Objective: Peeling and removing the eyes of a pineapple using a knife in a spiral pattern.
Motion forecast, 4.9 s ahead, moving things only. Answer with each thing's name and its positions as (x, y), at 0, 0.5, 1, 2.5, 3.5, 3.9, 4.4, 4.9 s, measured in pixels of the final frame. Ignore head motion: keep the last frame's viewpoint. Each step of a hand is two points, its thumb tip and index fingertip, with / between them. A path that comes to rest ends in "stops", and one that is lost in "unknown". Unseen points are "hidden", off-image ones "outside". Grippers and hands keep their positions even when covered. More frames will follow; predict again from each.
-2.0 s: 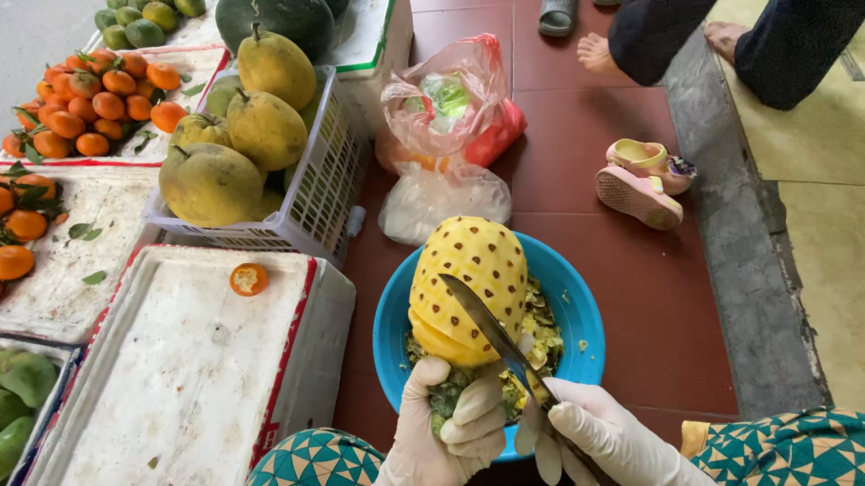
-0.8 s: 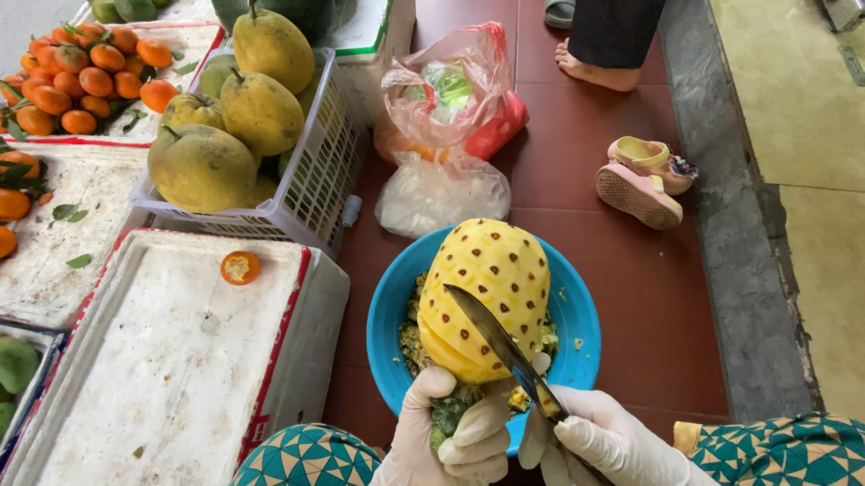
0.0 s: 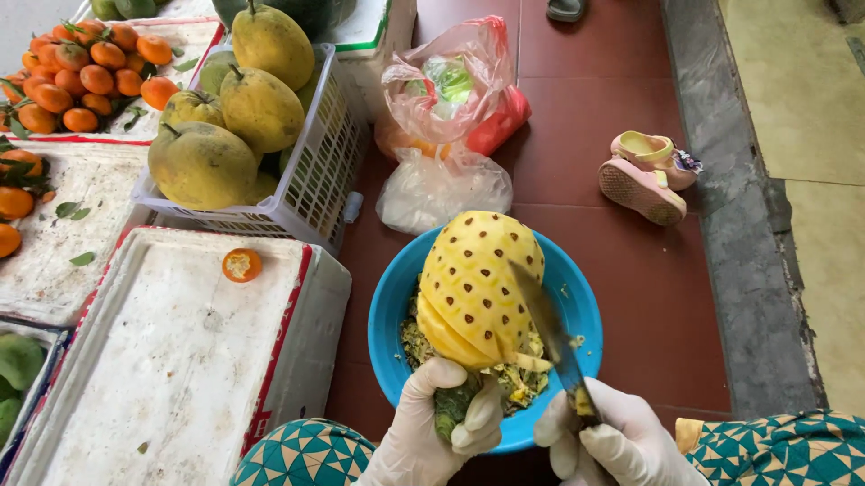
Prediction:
peeled yellow pineapple: (480, 289) (478, 290) (494, 294) (493, 295) (505, 304) (498, 296) (481, 284) (494, 294)
long dark-bladed knife: (568, 367) (522, 388) (513, 381) (537, 369) (535, 367) (557, 358) (537, 374) (541, 373)
left hand: (466, 370)/(473, 416) (467, 371)/(483, 401) (474, 381)/(513, 368) (463, 375)/(507, 369) (478, 383)/(515, 380) (481, 380)/(490, 347) (479, 366)/(475, 331) (485, 382)/(476, 331)
right hand: (594, 431)/(552, 425) (545, 435)/(547, 412) (534, 428)/(542, 414) (568, 415)/(534, 438) (556, 414)/(529, 452) (592, 415)/(546, 402) (554, 419)/(560, 412) (554, 416)/(561, 418)

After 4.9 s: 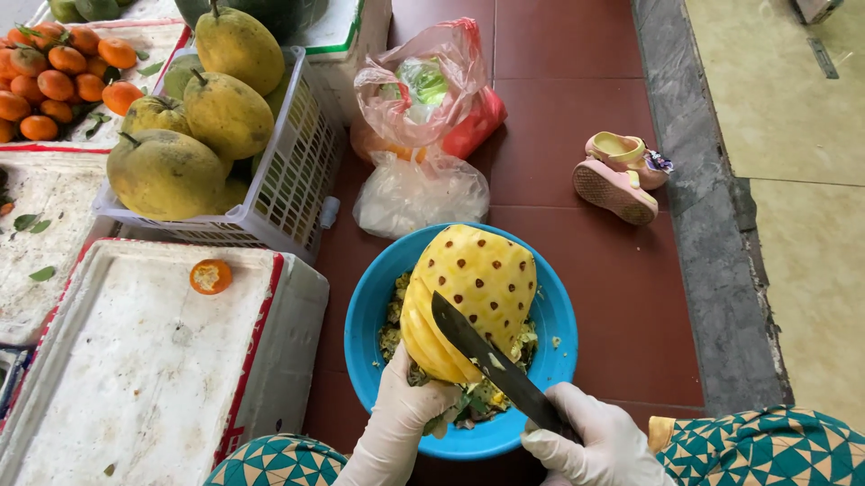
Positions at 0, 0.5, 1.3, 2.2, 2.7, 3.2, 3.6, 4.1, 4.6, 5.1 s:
peeled yellow pineapple: (468, 302) (471, 305) (476, 310) (483, 316) (490, 323) (463, 303) (468, 308) (477, 317) (490, 319) (482, 311)
long dark-bladed knife: (515, 382) (504, 364) (535, 374) (531, 379) (530, 367) (532, 382) (527, 378) (521, 366) (520, 344) (562, 372)
left hand: (459, 394)/(451, 340) (460, 395)/(442, 336) (461, 400)/(460, 342) (467, 401)/(455, 337) (470, 409)/(458, 330) (451, 376)/(405, 305) (451, 388)/(406, 305) (464, 387)/(405, 311) (471, 379)/(412, 310) (469, 381)/(424, 305)
right hand: (527, 427)/(536, 427) (514, 421)/(517, 397) (559, 413)/(518, 463) (544, 409)/(515, 456) (539, 393)/(510, 442) (542, 434)/(550, 421) (537, 428)/(544, 409) (532, 417)/(529, 398) (516, 388)/(522, 380) (587, 390)/(529, 456)

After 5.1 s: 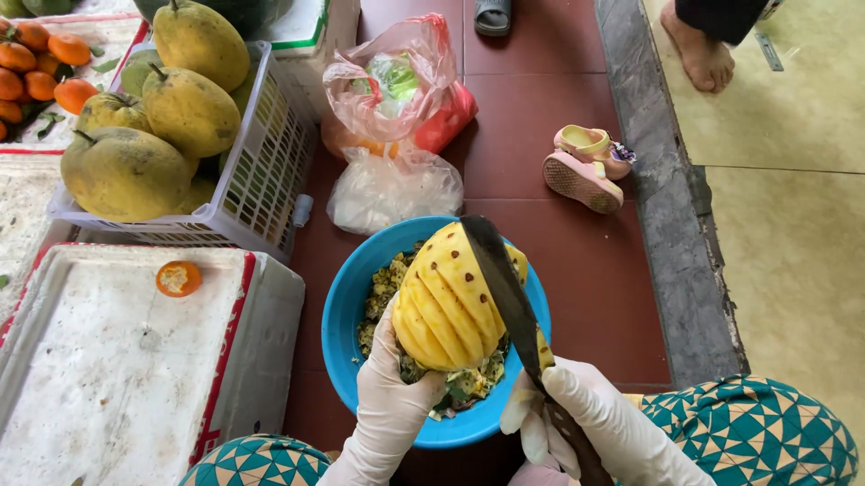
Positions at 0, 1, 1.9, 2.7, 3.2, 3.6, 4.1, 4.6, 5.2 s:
peeled yellow pineapple: (457, 296) (462, 309) (447, 301) (444, 303) (457, 312) (460, 313) (460, 307) (456, 308) (464, 313)
long dark-bladed knife: (532, 347) (526, 346) (544, 351) (520, 358) (529, 363) (529, 338) (577, 344) (553, 355) (567, 346)
left hand: (447, 364)/(400, 293) (443, 376)/(393, 300) (419, 358)/(368, 303) (443, 363)/(371, 300) (449, 366)/(377, 308) (439, 366)/(373, 310) (453, 365)/(386, 299) (450, 370)/(385, 299) (460, 375)/(391, 301)
right hand: (556, 361)/(505, 429) (536, 359)/(501, 417) (546, 393)/(536, 406) (536, 417)/(529, 408) (541, 423)/(535, 422) (538, 390)/(526, 397) (602, 384)/(553, 437) (589, 385)/(537, 365) (599, 372)/(550, 440)

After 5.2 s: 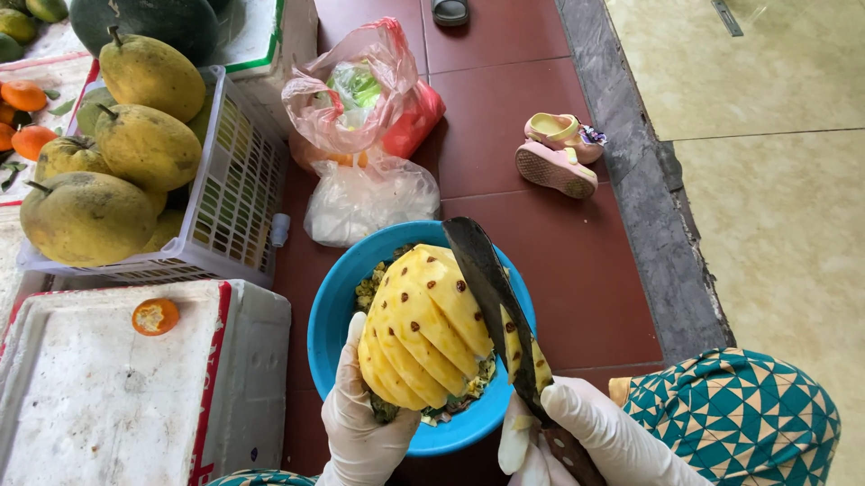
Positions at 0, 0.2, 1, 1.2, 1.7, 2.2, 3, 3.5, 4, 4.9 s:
peeled yellow pineapple: (427, 325) (430, 325) (399, 304) (393, 300) (381, 293) (377, 297) (415, 309) (418, 314) (418, 315) (389, 294)
long dark-bladed knife: (520, 354) (516, 340) (525, 340) (499, 352) (542, 398) (460, 353) (468, 334) (492, 354) (492, 353) (464, 367)
left hand: (430, 388)/(350, 323) (430, 386)/(353, 321) (401, 364)/(341, 308) (390, 363)/(319, 313) (391, 356)/(331, 307) (385, 377)/(357, 332) (419, 373)/(369, 316) (409, 395)/(383, 332) (412, 395)/(385, 332) (386, 372)/(391, 327)
right hand: (553, 378)/(511, 451) (545, 355)/(504, 438) (529, 368)/(514, 406) (513, 378)/(504, 416) (540, 412)/(534, 438) (474, 397)/(488, 390) (477, 381)/(478, 382) (515, 367)/(482, 443) (512, 370)/(482, 441) (478, 409)/(484, 407)

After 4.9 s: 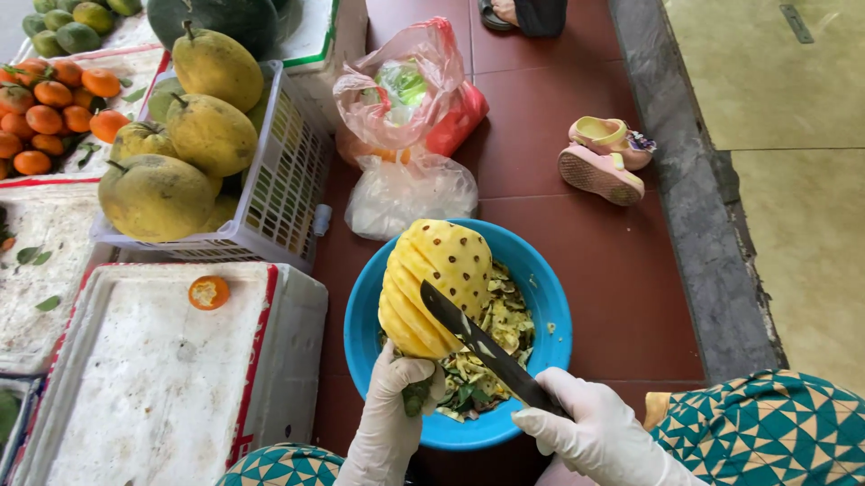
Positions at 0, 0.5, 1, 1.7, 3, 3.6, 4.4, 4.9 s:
long dark-bladed knife: (504, 366) (504, 365) (490, 334) (513, 350) (537, 353) (587, 366) (631, 344) (617, 324)
left hand: (428, 363)/(433, 320) (434, 369)/(437, 323) (443, 370)/(421, 321) (432, 374)/(450, 333) (426, 354)/(415, 328) (439, 360)/(431, 324) (438, 373)/(428, 336) (425, 387)/(414, 342)
right hand: (519, 408)/(521, 407) (516, 409)/(523, 410) (496, 379)/(503, 388) (535, 361)/(503, 436) (546, 376)/(531, 340) (589, 367)/(580, 384) (662, 374)/(625, 333) (610, 324)/(584, 302)

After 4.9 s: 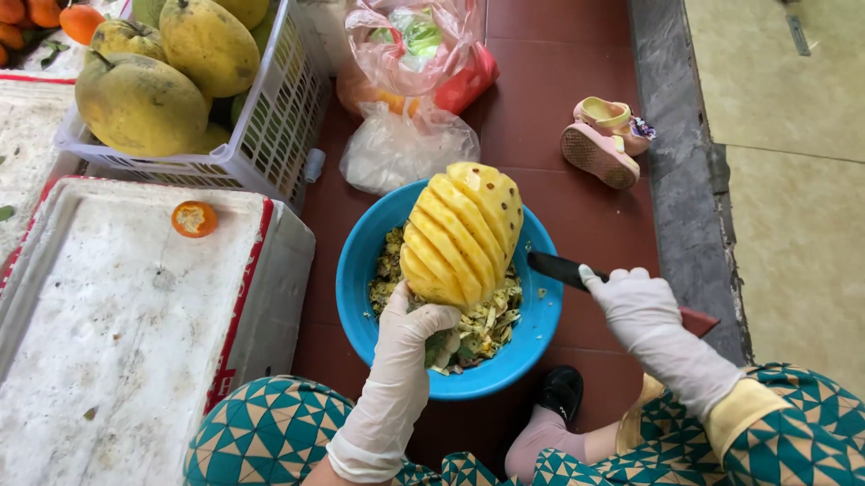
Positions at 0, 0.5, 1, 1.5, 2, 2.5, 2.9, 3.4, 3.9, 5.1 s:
peeled yellow pineapple: (461, 235) (471, 255) (514, 284) (453, 251) (419, 237) (425, 239) (438, 243) (465, 253) (460, 246) (469, 244)
long dark-bladed knife: (615, 289) (560, 305) (556, 218) (613, 213) (502, 298) (508, 300) (506, 294) (503, 285) (567, 279) (566, 285)
left hand: (456, 313)/(438, 275) (454, 339)/(449, 287) (500, 379)/(498, 325) (447, 277)/(452, 255) (388, 272)/(409, 257) (397, 271)/(392, 252) (400, 268)/(402, 248) (426, 269)/(431, 246) (413, 270)/(429, 250) (437, 260)/(440, 236)
right hand: (608, 288)/(586, 267) (537, 286)/(518, 295) (568, 257)/(525, 275) (624, 258)/(563, 246) (530, 347)/(525, 346) (535, 352)/(528, 347) (530, 347)/(527, 351) (528, 346)/(532, 338) (600, 304)/(542, 379) (595, 311)/(548, 357)

